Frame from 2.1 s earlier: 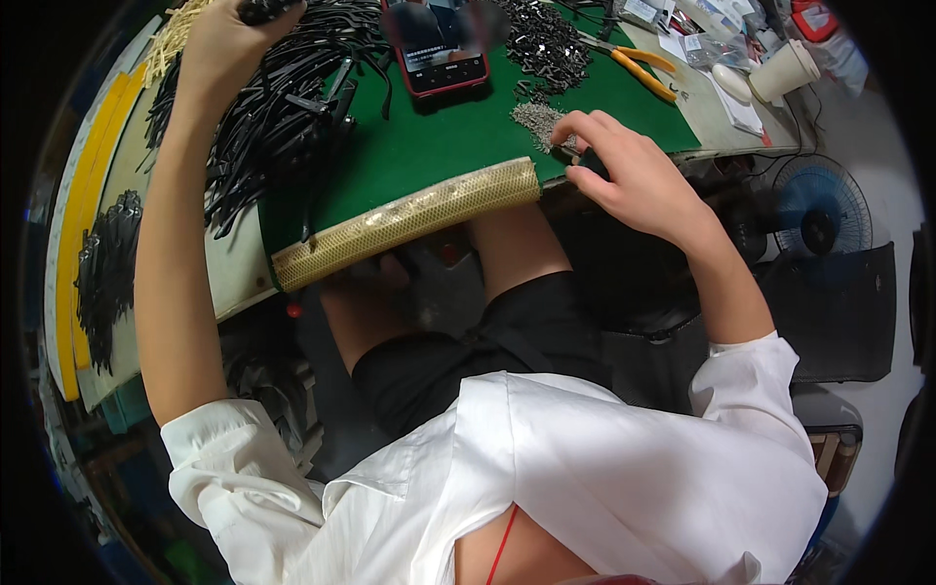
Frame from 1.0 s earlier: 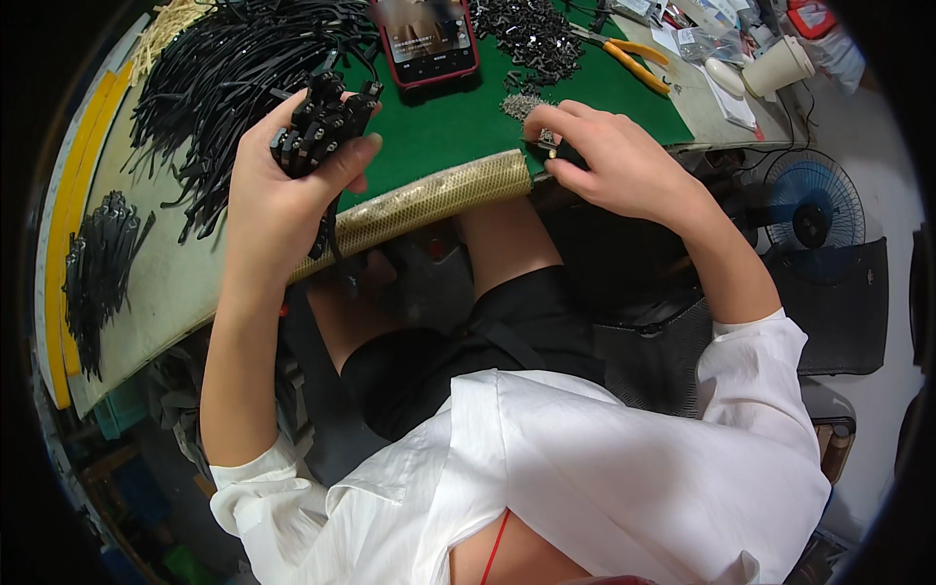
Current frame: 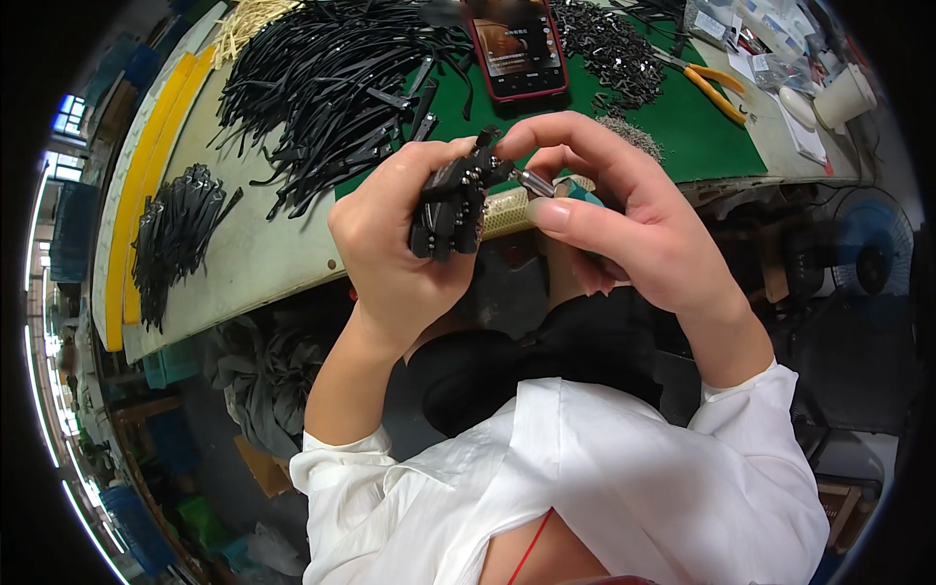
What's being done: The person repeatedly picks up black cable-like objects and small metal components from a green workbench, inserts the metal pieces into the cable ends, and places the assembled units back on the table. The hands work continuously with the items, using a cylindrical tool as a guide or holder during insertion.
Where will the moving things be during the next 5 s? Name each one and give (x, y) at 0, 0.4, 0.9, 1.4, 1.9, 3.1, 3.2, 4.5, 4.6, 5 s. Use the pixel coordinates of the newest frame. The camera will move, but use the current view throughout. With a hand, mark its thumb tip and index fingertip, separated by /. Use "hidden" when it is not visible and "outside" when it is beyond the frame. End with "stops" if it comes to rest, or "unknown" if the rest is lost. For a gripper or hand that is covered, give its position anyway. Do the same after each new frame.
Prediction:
teal-handled screwdriver: (563, 192) (557, 247) (551, 266) (546, 231) (669, 166) (637, 163) (637, 163) (553, 204) (552, 231) (522, 212)
thick bundle of black eyeglass temples: (456, 202) (456, 243) (471, 260) (388, 134) (405, 119) (372, 141) (372, 141) (445, 222) (454, 237) (462, 206)
left hand: (479, 181)/(464, 150) (472, 203)/(463, 162) (517, 239)/(469, 171) (379, 154)/(379, 121) (394, 143)/(387, 123) (416, 153)/(406, 111) (416, 154)/(408, 110) (459, 194)/(455, 146) (460, 203)/(457, 151) (460, 211)/(452, 161)
right hand: (542, 211)/(507, 155) (545, 228)/(493, 182) (548, 225)/(510, 198) (520, 247)/(531, 172) (646, 174)/(649, 138) (634, 166)/(624, 146) (633, 166)/(622, 145) (531, 200)/(497, 157) (535, 191)/(505, 163) (498, 221)/(505, 142)

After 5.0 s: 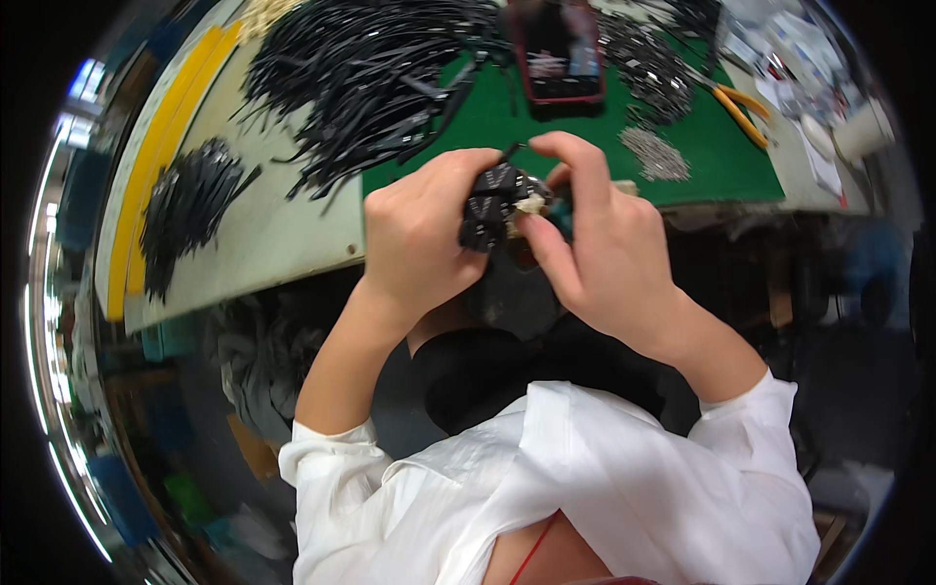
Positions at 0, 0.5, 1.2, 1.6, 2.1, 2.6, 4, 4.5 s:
teal-handled screwdriver: (557, 214) (533, 236) (614, 233) (664, 234) (687, 207) (680, 192) (673, 184) (672, 183)
thick bundle of black eyeglass temples: (497, 202) (234, 161) hidden hidden hidden hidden hidden hidden
small bunch of black eyeglass temples: hidden hidden hidden hidden (451, 131) (406, 112) (475, 185) (475, 186)
left hand: (493, 206)/(493, 156) (260, 152)/(228, 156) (248, 112)/(254, 85) (303, 147)/(313, 128) (422, 142)/(424, 122) (413, 129)/(417, 82) (479, 201)/(484, 179) (480, 204)/(484, 178)
right hand: (531, 220)/(548, 143) (512, 252)/(506, 186) (596, 243)/(580, 210) (643, 247)/(629, 212) (667, 214)/(663, 176) (676, 205)/(662, 176) (669, 197)/(657, 167) (667, 198)/(655, 165)

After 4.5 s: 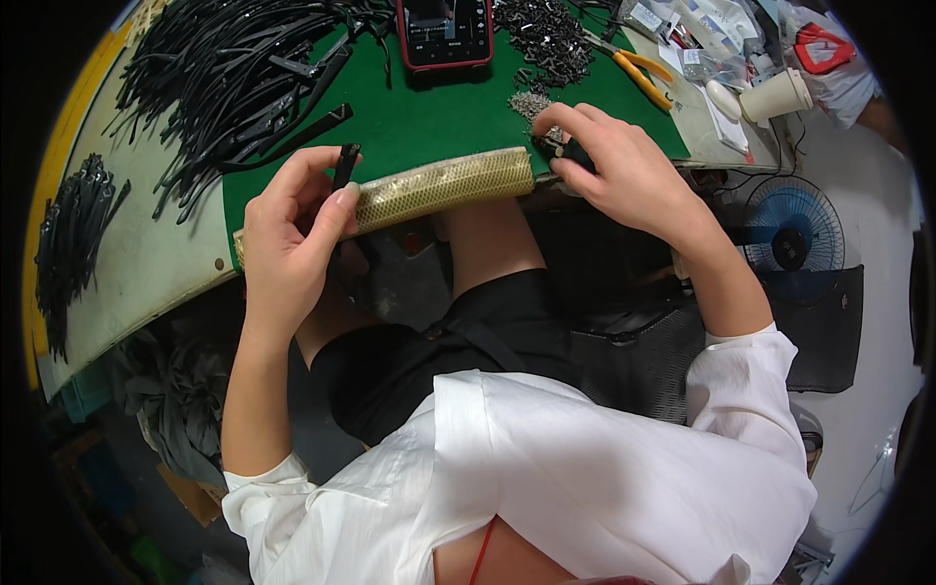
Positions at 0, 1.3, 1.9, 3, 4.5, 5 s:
teal-handled screwdriver: (567, 146) (539, 138) (478, 177) (585, 153) (489, 161) (462, 195)
small bunch of black eyeglass temples: (344, 171) (361, 167) (383, 156) (284, 135) (381, 178) (385, 220)
left hand: (350, 191)/(353, 161) (370, 185)/(371, 162) (392, 160)/(391, 138) (294, 128)/(275, 125) (381, 160)/(392, 116) (367, 181)/(385, 125)
right hand: (563, 162)/(548, 129) (544, 153)/(518, 126) (446, 200)/(417, 149) (567, 164)/(562, 124) (462, 179)/(429, 129) (441, 153)/(430, 140)

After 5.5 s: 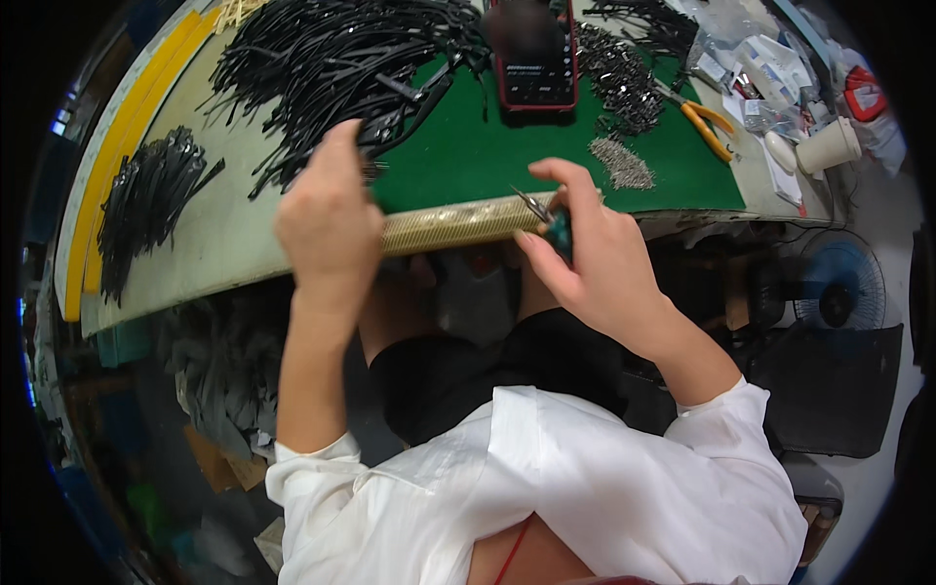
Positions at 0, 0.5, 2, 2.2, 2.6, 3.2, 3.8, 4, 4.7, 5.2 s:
teal-handled screwdriver: (554, 228) (664, 203) (634, 199) (631, 198) (587, 205) (553, 235) (604, 231) (617, 231) (660, 206) (640, 208)
small bunch of black eyeglass temples: (369, 170) (341, 162) (415, 183) (422, 186) (491, 195) (499, 214) (374, 84) (409, 129) (387, 98) (388, 137)
left hand: (350, 173)/(362, 126) (340, 168)/(320, 159) (423, 200)/(432, 161) (429, 200)/(445, 153) (484, 199)/(501, 160) (462, 215)/(491, 168) (384, 94)/(394, 62) (424, 119)/(421, 94) (417, 106)/(416, 87) (420, 144)/(423, 126)
right hand: (530, 238)/(549, 170) (644, 206)/(648, 167) (630, 213)/(614, 184) (630, 212)/(612, 183) (567, 220)/(543, 172) (540, 204)/(532, 183) (570, 241)/(587, 183) (590, 237)/(600, 188) (637, 209)/(645, 169) (631, 218)/(616, 174)

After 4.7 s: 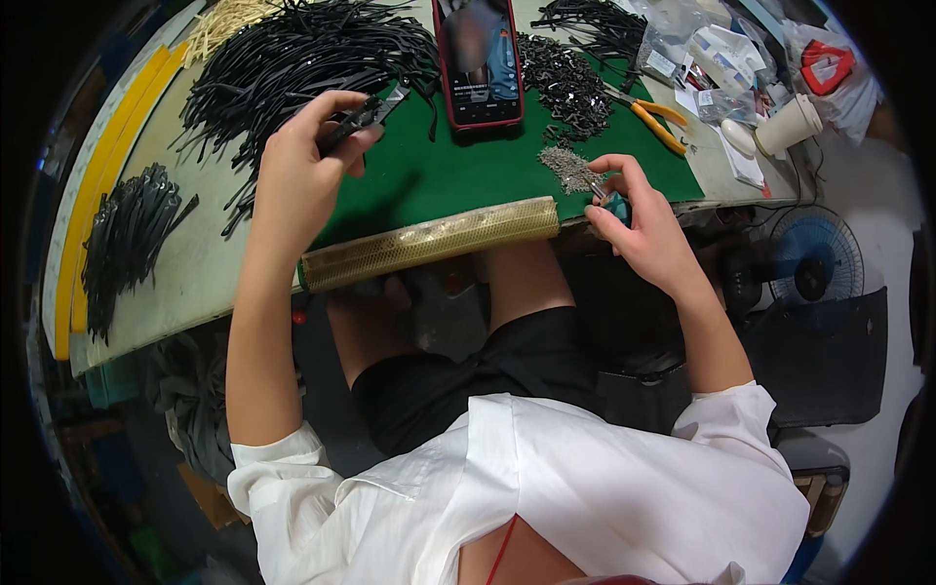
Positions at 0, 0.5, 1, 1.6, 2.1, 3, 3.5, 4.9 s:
teal-handled screwdriver: (614, 206) (596, 211) (590, 194) (585, 191) (576, 187) (508, 231) (553, 233) (577, 203)
small bunch of black eyeglass temples: (345, 129) (346, 167) (373, 176) (370, 178) (392, 192) (458, 232) (334, 123) (355, 149)
left hand: (373, 135)/(372, 116) (376, 171)/(378, 154) (396, 187)/(401, 141) (393, 181)/(397, 143) (408, 191)/(407, 161) (431, 224)/(444, 179) (308, 127)/(321, 91) (385, 152)/(394, 127)
right hand: (591, 212)/(597, 172) (588, 221)/(569, 181) (581, 207)/(571, 180) (577, 202)/(565, 177) (578, 200)/(559, 172) (493, 204)/(483, 188) (522, 245)/(535, 186) (572, 204)/(563, 182)

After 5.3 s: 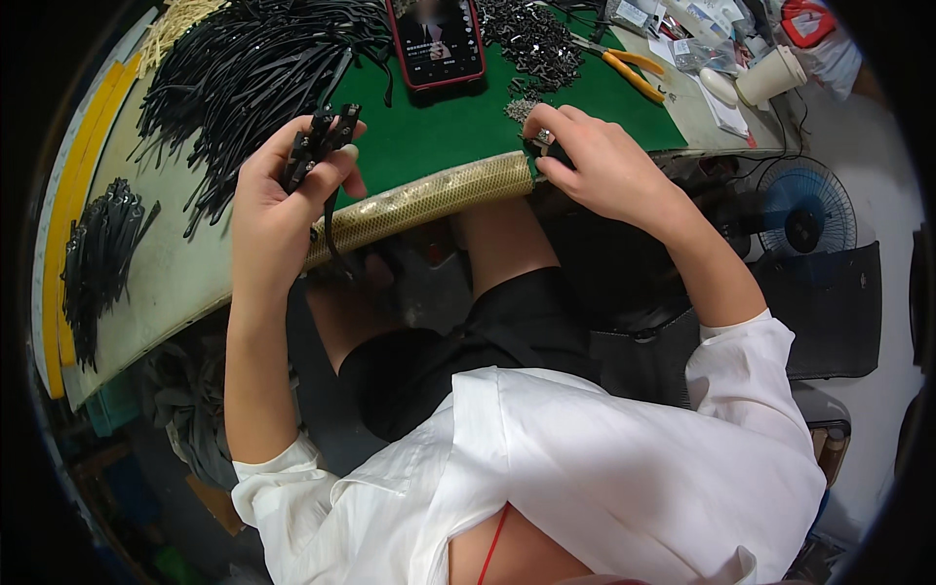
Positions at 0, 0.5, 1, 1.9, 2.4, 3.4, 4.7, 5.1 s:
teal-handled screwdriver: (553, 146) (553, 145) (540, 139) (486, 212) (486, 186) (559, 144) (541, 143) (522, 162)
small bunch of black eyeglass temples: (317, 146) (329, 153) (342, 154) (423, 219) (357, 114) (315, 89) (343, 158) (392, 159)
left hand: (342, 151)/(356, 125) (347, 161)/(363, 133) (365, 162)/(372, 127) (410, 191)/(405, 145) (330, 132)/(329, 100) (322, 121)/(341, 65) (361, 164)/(362, 123) (419, 161)/(412, 140)
right hand: (544, 158)/(537, 132) (545, 154)/(538, 130) (546, 146)/(528, 125) (462, 181)/(444, 162) (456, 203)/(474, 124) (555, 156)/(541, 132) (547, 155)/(524, 129) (498, 183)/(468, 135)

